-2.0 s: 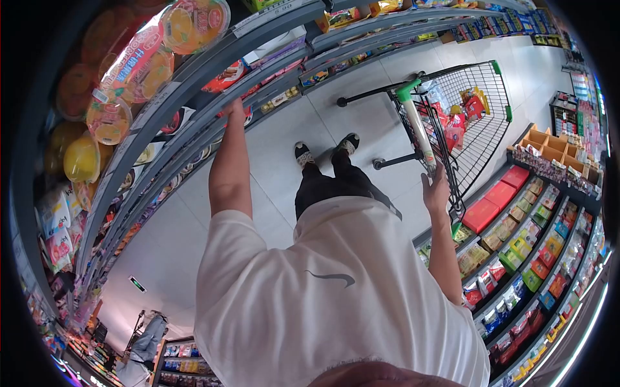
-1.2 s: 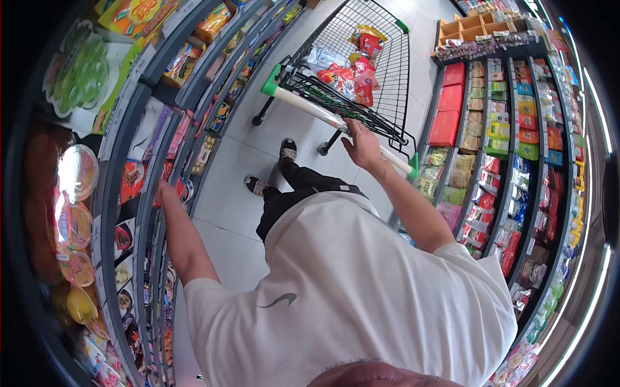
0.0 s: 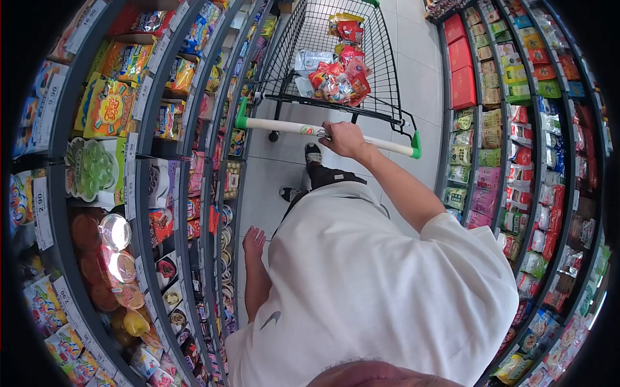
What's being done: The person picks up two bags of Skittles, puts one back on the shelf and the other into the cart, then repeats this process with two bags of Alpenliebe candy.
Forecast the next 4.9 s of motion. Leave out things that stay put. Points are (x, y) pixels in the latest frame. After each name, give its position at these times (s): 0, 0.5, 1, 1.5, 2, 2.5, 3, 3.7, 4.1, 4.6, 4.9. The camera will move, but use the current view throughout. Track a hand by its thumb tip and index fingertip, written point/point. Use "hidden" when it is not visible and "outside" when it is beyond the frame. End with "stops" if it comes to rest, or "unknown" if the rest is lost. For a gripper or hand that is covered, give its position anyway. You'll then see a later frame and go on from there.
shopping cart with green trim: (331, 70) (333, 80) (333, 94) (330, 89) (328, 87) (328, 87) (329, 86) (336, 84) stops
red Alpenliebe candy bag: (351, 55) (351, 55) (351, 55) (351, 55) (351, 55) (350, 61) (353, 62) (370, 65) (367, 43) (344, 107) (273, 160)
red Alpenliebe candy bag: (356, 74) (356, 74) (356, 74) (360, 82) (359, 91) (349, 88) (351, 87) (367, 83) (366, 56) (318, 112) (268, 143)
left hand: (251, 228)/(251, 225) (227, 173)/(225, 170) (261, 120)/(248, 109) (255, 117)/(241, 110) (254, 121)/(245, 112) (255, 120)/(248, 111) (253, 122)/(248, 112) (258, 119)/(253, 109) (260, 111)/(252, 104) (303, 145)/(283, 121) (273, 172)/(251, 156)
right hand: (321, 141)/(330, 133) (327, 172)/(322, 145) (340, 85)/(342, 79) (345, 80)/(354, 78) (342, 83)/(344, 84) (350, 72)/(352, 61) (350, 73)/(350, 71) (351, 82)/(352, 78) (349, 70)/(350, 66) (348, 106)/(333, 88) (316, 119)/(292, 109)

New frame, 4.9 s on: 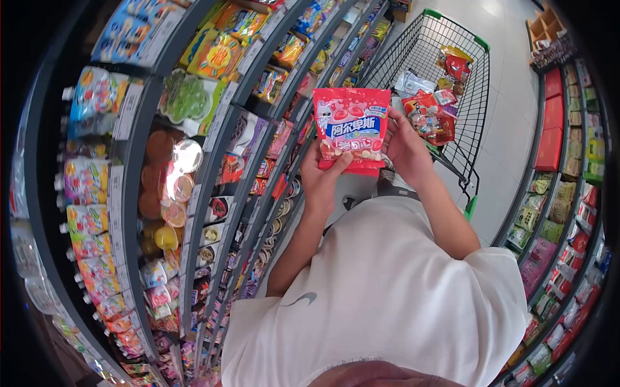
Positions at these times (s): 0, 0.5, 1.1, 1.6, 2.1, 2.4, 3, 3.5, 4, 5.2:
red Alpenliebe candy bag: (351, 135) (334, 170) (263, 183) (266, 183) (309, 153) (323, 135) (349, 125) (367, 104) hidden (371, 101)
red Alpenliebe candy bag: (353, 128) (327, 172) (306, 144) (310, 142) (344, 136) (361, 122) (392, 88) (395, 87) (398, 88) (394, 91)
left hand: (349, 154)/(335, 135) (301, 182)/(312, 173) (251, 205)/(255, 195) (259, 205)/(260, 194) (297, 169)/(301, 159) (312, 148)/(316, 139) (345, 129)/(347, 121) (371, 108)/(377, 103) (376, 105)/(375, 103) (374, 110)/(373, 108)
right hand: (399, 122)/(381, 107) (346, 175)/(345, 159) (324, 149)/(323, 140) (331, 155)/(326, 142) (358, 152)/(358, 143) (368, 142)/(368, 131) (394, 110)/(393, 104) (404, 103)/(398, 97) (404, 106)/(398, 93) (404, 106)/(404, 106)

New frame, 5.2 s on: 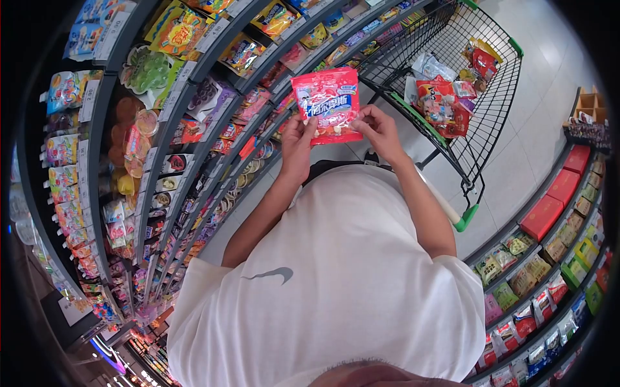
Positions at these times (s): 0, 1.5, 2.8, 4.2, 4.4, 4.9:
red Alpenliebe candy bag: (318, 104) (304, 102) (301, 97) hidden hidden hidden
left hand: (311, 118)/(314, 115) (302, 118)/(309, 117) (297, 119)/(303, 119) (301, 114)/(306, 113) stops
right hand: (354, 121)/(355, 120) (351, 126)/(353, 129) (347, 136)/(350, 132) (353, 132)/(358, 128) (356, 127)/(359, 125) (353, 127)/(353, 123)

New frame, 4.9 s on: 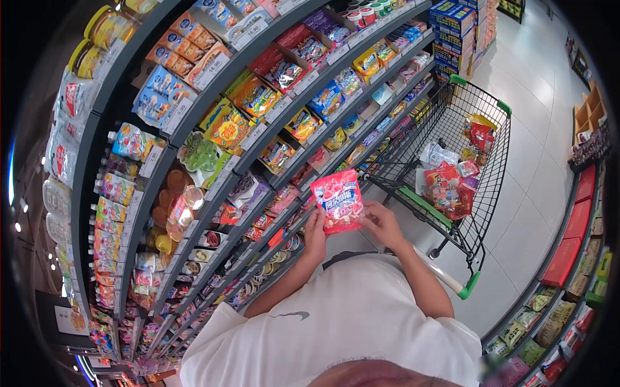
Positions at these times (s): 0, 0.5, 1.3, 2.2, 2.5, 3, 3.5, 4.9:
red Alpenliebe candy bag: (339, 201) (338, 202) (336, 203) (338, 202) (345, 206) (347, 206) (345, 211) (356, 202)
left hand: (321, 211)/(326, 210) (339, 219)/(332, 211) (337, 220)/(325, 207) (342, 224)/(332, 206) (349, 229)/(340, 212) (349, 227)/(345, 214) (347, 230)/(343, 218) (351, 228)/(353, 223)
right hand: (361, 220)/(361, 216) (361, 218)/(362, 217) (359, 222)/(363, 212) (361, 219)/(367, 194) (360, 220)/(371, 193) (360, 221)/(371, 191) (357, 229)/(366, 200) (366, 212)/(371, 196)

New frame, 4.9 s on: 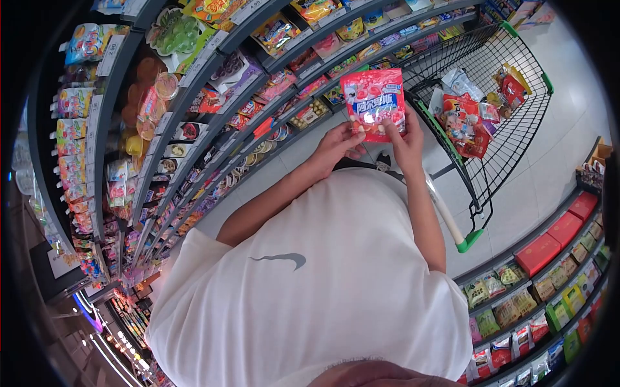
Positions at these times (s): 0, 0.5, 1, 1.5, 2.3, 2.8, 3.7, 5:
red Alpenliebe candy bag: hidden hidden hidden hidden (355, 96) (348, 104) (290, 95) (306, 97)
red Alpenliebe candy bag: (375, 104) (380, 101) (381, 102) (380, 103) (384, 101) (396, 99) (447, 124) (453, 127)
left hand: (362, 134)/(364, 128) (359, 128)/(362, 123) (358, 132)/(359, 121) (357, 133)/(357, 121) (355, 132)/(355, 121) (354, 128)/(356, 115) (317, 89)/(324, 97) (332, 96)/(341, 110)
right hand: (386, 120)/(396, 103) (391, 117)/(397, 104) (390, 117)/(397, 103) (389, 117)/(397, 105) (393, 118)/(396, 106) (407, 116)/(407, 106) (432, 117)/(424, 121) (436, 121)/(425, 121)

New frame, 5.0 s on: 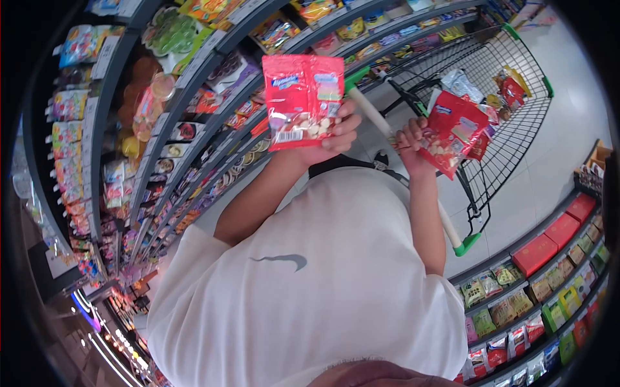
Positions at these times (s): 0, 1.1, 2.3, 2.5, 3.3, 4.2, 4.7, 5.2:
shopping cart with green trim: (463, 121) (463, 121) (464, 135) (473, 134) (488, 115) (506, 112) (512, 105) (517, 96)
red Alpenliebe candy bag: (304, 102) (399, 126) (429, 102) (441, 94) (469, 72) (496, 65) (503, 58) (509, 49)
red Alpenliebe candy bag: (451, 133) (408, 118) (434, 97) (445, 89) (471, 68) (499, 61) (506, 55) (511, 46)
left hand: (331, 101)/(340, 116) (401, 139)/(399, 122) (425, 113)/(412, 103) (433, 108)/(421, 94) (462, 86)/(450, 78) (487, 75)/(478, 63) (498, 65)/(488, 57) (505, 56)/(495, 48)
right hand: (435, 126)/(424, 126) (423, 128)/(422, 133) (426, 189)/(440, 195) (433, 186)/(447, 191) (455, 163)/(467, 171) (478, 143)/(488, 155) (490, 135)/(499, 145) (499, 122)/(509, 138)

